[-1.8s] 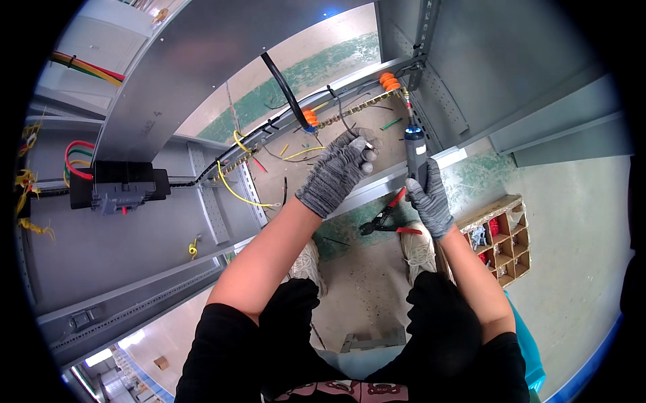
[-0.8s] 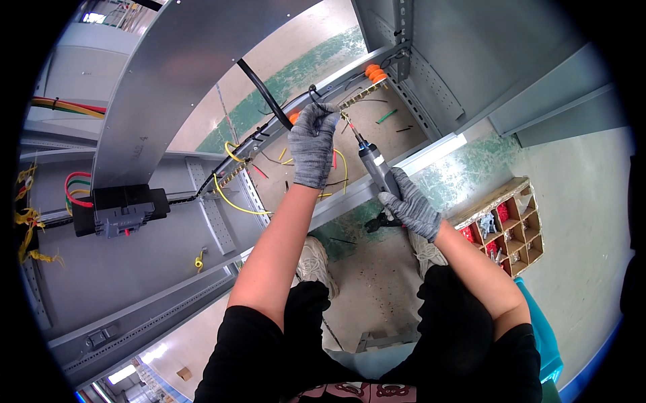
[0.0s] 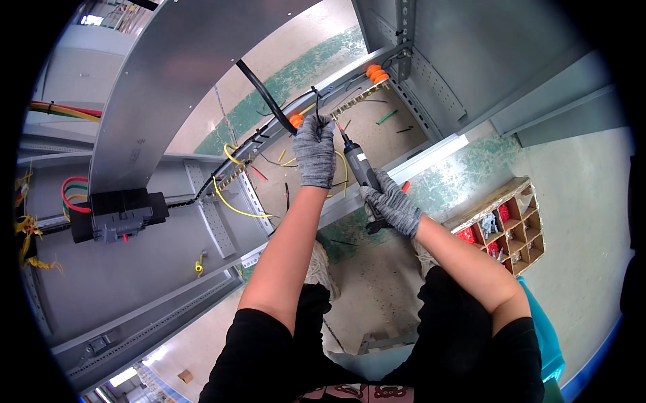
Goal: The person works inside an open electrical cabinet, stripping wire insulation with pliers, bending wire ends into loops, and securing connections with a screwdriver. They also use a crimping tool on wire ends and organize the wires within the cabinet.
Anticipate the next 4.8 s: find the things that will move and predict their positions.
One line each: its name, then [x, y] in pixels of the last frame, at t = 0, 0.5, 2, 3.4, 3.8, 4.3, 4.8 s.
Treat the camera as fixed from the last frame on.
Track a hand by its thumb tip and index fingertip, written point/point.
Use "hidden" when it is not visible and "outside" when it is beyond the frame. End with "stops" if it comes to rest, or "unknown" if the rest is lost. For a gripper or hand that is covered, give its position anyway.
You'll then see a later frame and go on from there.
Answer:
dark gray electric screwdriver: [361, 168] [362, 167] [360, 161] [359, 157] [367, 166] [389, 174] [397, 174]
left hand: [329, 125]/[326, 122] [324, 123]/[323, 119] [322, 115]/[320, 113] [324, 111]/[319, 112] [327, 97]/[323, 90] [308, 78]/[310, 75] [327, 113]/[317, 113]
right hand: [362, 190]/[364, 178] [362, 186]/[366, 183] [361, 179]/[370, 174] [361, 182]/[371, 166] [370, 192]/[378, 176] [391, 198]/[396, 185] [397, 201]/[401, 182]

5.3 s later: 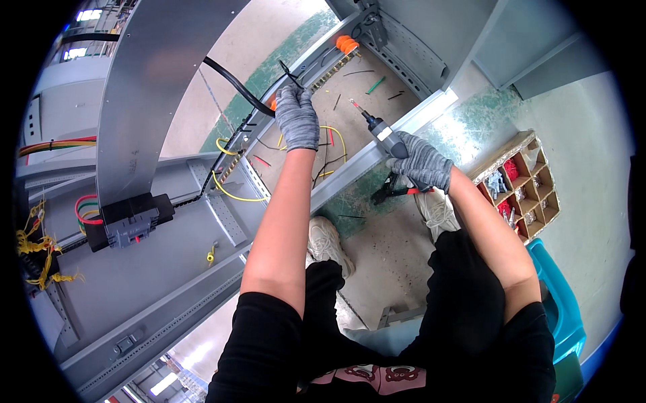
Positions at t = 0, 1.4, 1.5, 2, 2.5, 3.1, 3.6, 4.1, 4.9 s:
dark gray electric screwdriver: [388, 138] [431, 343] [442, 339] [472, 323] [470, 325] [444, 333] [349, 308] [264, 230] [267, 201]
thin black wire with ring terminal: [293, 78] [292, 78] [292, 77] [282, 75] hidden hidden hidden [259, 81] [259, 81]
left hand: [306, 90]/[299, 93] [309, 103]/[297, 99] [311, 96]/[298, 96] [300, 90]/[295, 90] [280, 66]/[272, 62] [344, 196]/[344, 174] [320, 298]/[341, 271] [250, 214]/[253, 206] [255, 189]/[255, 183]
right hand: [390, 164]/[392, 140] [415, 376]/[398, 339] [430, 374]/[405, 338] [465, 364]/[429, 329] [462, 366]/[427, 333] [428, 368]/[417, 326] [344, 322]/[349, 302] [262, 248]/[270, 245] [266, 217]/[272, 212]

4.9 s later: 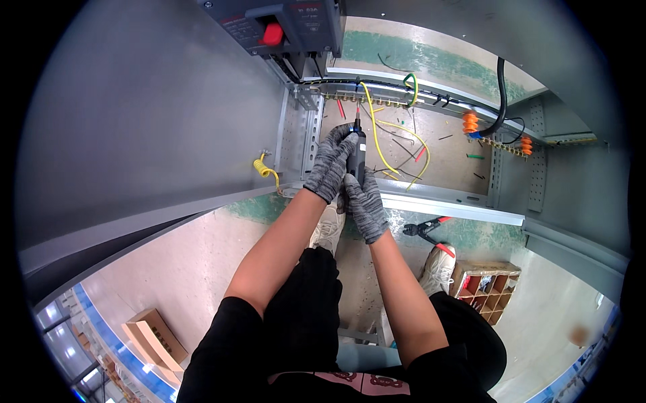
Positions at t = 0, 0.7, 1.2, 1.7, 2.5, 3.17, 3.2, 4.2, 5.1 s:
yellow wire with ring terminal: [374, 131] [374, 131] [354, 130] [350, 112] [343, 121] [365, 120] stops
left hand: [355, 136]/[356, 130] [354, 139]/[356, 131] [364, 103]/[366, 105] [352, 113]/[356, 101] [332, 115]/[347, 118] [362, 146]/[366, 141] [362, 146]/[366, 141] [350, 105]/[361, 109] [351, 101]/[359, 104]
right hand: [345, 174]/[348, 172] [346, 176]/[348, 173] [354, 186]/[357, 186] [352, 185]/[354, 182] [354, 179]/[355, 174] [349, 183]/[352, 173] [349, 183]/[352, 173] [345, 179]/[348, 175] [342, 183]/[348, 175]

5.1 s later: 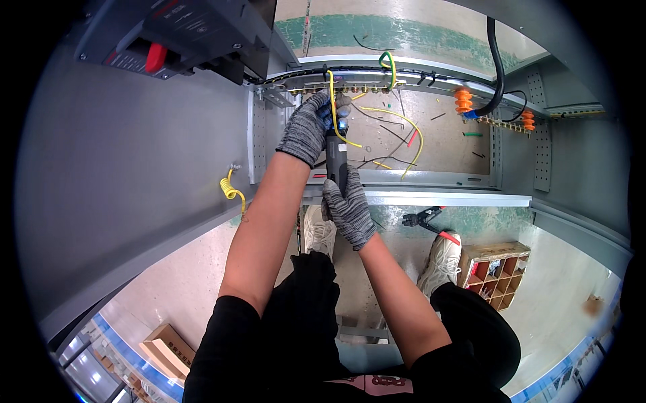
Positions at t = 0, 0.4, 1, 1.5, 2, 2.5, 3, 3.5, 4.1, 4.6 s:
dark gray electric screwdriver: [337, 161] [337, 161] [337, 162] [336, 194] [340, 203] [360, 215] [370, 222] [366, 225] [357, 213] [349, 204]
yellow wire with ring terminal: [334, 114] [334, 114] [334, 114] [334, 114] [334, 114] [332, 112] [311, 112] [310, 102] [318, 96] [319, 95]
small brass screw: hidden hidden hidden [324, 125] [323, 134] [351, 148] [360, 162] [356, 163] [345, 146] [339, 135]
left hand: [325, 91]/[336, 93] [327, 89]/[337, 96] [326, 93]/[334, 95] [313, 121]/[327, 122] [310, 131]/[326, 123] [338, 143]/[336, 126] [336, 135]/[336, 127] [327, 134]/[326, 126] [335, 132]/[327, 122] [337, 134]/[327, 128]
right hand: [326, 184]/[333, 173] [327, 185]/[333, 173] [326, 186]/[332, 174] [327, 218]/[344, 193] [324, 226]/[340, 201] [339, 238]/[356, 211] [350, 243]/[366, 219] [348, 243]/[362, 222] [340, 236]/[354, 213] [334, 227]/[349, 203]

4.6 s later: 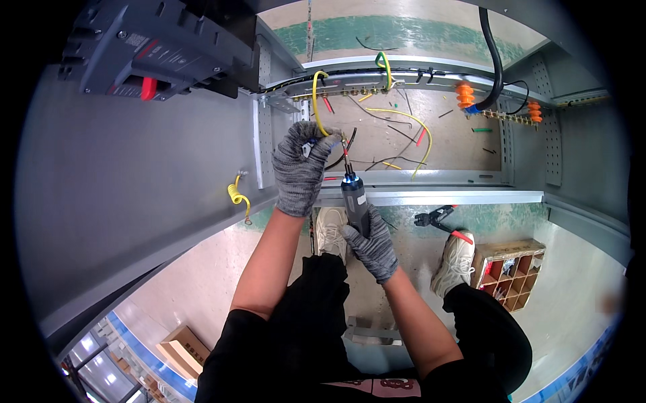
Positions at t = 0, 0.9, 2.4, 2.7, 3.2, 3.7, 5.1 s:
dark gray electric screwdriver: [356, 206] [340, 163] [336, 160] [336, 158] stops
yellow wire with ring terminal: [314, 101] [311, 76] [311, 73] [311, 70] [312, 67] [326, 74] [314, 70]
small brass screw: [343, 138] [333, 98] stops
left hand: [337, 138]/[327, 132] [326, 101]/[321, 94] [324, 97]/[319, 90] [324, 94]/[319, 87] [328, 90]/[322, 85] [328, 95]/[318, 81] [330, 89]/[318, 75]
right hand: [341, 229]/[357, 205] [325, 180]/[333, 178] [327, 176]/[331, 174] [328, 175]/[332, 171] [327, 174]/[332, 171] [324, 175]/[335, 169] [325, 172]/[339, 167]

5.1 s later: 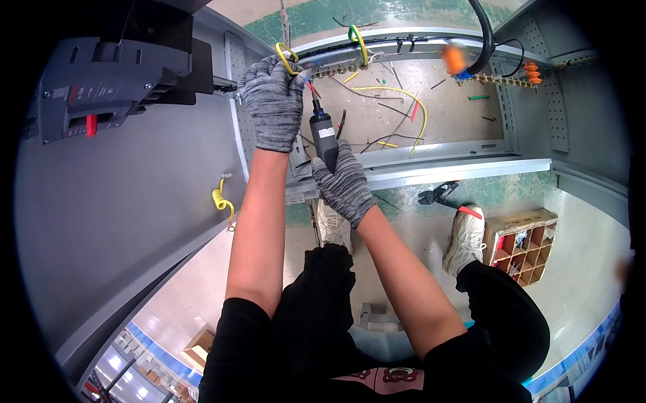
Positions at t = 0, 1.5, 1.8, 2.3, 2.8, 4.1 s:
dark gray electric screwdriver: [324, 140] [326, 139] [327, 138] [335, 138] [332, 138] [451, 260]
yellow wire with ring terminal: [283, 56] [286, 56] [287, 55] [296, 54] [292, 53] [293, 59]
left hand: [306, 73]/[292, 61] [307, 72]/[290, 63] [308, 71]/[290, 62] [311, 72]/[293, 61] [311, 72]/[292, 61] [267, 78]/[263, 67]
right hand: [315, 162]/[330, 154] [314, 165]/[326, 155] [316, 167]/[328, 155] [326, 165]/[344, 136] [325, 161]/[334, 136] [429, 294]/[458, 248]

